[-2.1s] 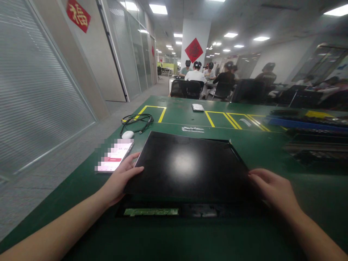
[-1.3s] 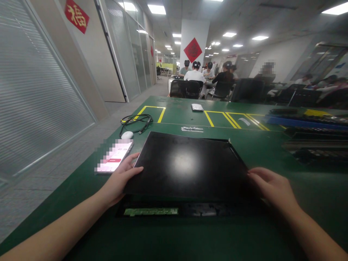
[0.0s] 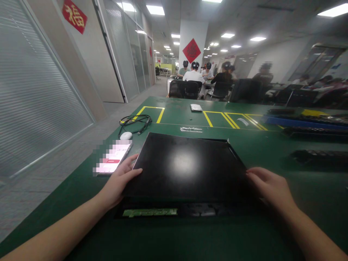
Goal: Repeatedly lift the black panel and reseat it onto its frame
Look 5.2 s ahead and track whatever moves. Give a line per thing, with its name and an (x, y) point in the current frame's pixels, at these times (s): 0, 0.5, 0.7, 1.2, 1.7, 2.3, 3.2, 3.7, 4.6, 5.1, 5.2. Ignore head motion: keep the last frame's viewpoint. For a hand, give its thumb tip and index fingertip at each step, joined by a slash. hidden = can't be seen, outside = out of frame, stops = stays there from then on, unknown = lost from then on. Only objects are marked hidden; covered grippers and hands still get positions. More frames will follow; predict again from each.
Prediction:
left hand: (147, 169)/(144, 154) (147, 169)/(144, 154) (147, 170)/(144, 154) (147, 170)/(144, 155) (147, 170)/(144, 156) (145, 167)/(144, 155) (142, 169)/(144, 163) (143, 167)/(144, 164) (140, 169)/(145, 167) stops
right hand: (249, 173)/(246, 175) (248, 174)/(246, 175) (248, 174)/(246, 175) (249, 173)/(247, 174) (249, 174)/(247, 175) (248, 173)/(246, 175) (248, 173)/(244, 174) (244, 168)/(241, 171) (247, 167)/(244, 168) stops

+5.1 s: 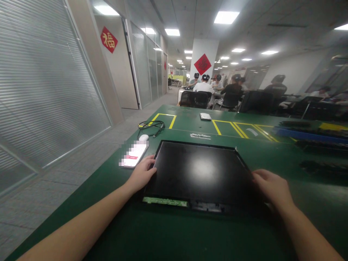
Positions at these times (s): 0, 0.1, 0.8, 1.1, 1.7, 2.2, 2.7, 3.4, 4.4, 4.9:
left hand: (157, 168)/(160, 166) (157, 168)/(160, 166) (159, 171)/(160, 163) (158, 182)/(163, 170) (152, 194)/(164, 179) (152, 193)/(164, 183) (156, 177)/(158, 168) (155, 173)/(158, 166) (149, 173)/(156, 173) (149, 172)/(156, 170)

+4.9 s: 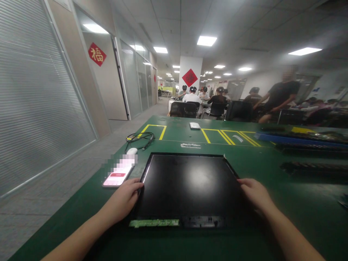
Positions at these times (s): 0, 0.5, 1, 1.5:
left hand: (137, 190)/(146, 187) (139, 188)/(146, 175) (141, 183)/(141, 169) (144, 179)/(141, 169)

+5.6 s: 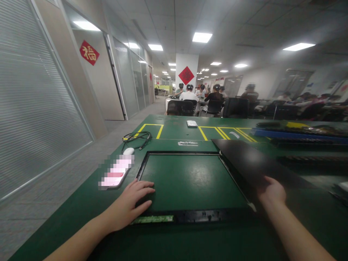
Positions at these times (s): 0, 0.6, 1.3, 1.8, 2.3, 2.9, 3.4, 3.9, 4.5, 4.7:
black flat panel: hidden (254, 162) (254, 162) (246, 156) (214, 167) (189, 176) (177, 173) (178, 170) (182, 175) (182, 177)
left hand: (149, 200)/(156, 193) (149, 201)/(156, 193) (149, 200)/(156, 193) (149, 195)/(155, 188) (134, 172)/(137, 167) (133, 177)/(136, 165) (129, 176)/(132, 159) (133, 175)/(136, 160) (143, 180)/(144, 165) (143, 181)/(144, 166)

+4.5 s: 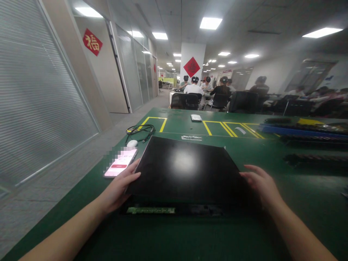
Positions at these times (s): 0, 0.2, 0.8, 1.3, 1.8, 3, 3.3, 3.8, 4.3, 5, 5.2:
right hand: (243, 173)/(243, 167) (243, 173)/(243, 168) (242, 172)/(242, 169) (242, 173)/(242, 170) (242, 173)/(242, 172) (241, 174)/(239, 174) stops

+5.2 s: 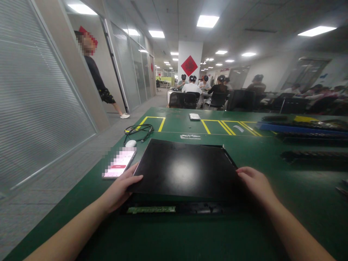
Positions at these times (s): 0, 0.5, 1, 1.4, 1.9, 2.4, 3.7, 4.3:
left hand: (147, 174)/(148, 160) (146, 173)/(147, 159) (143, 168)/(146, 159) (142, 169)/(145, 160) (142, 169)/(145, 160) (144, 170)/(145, 161) stops

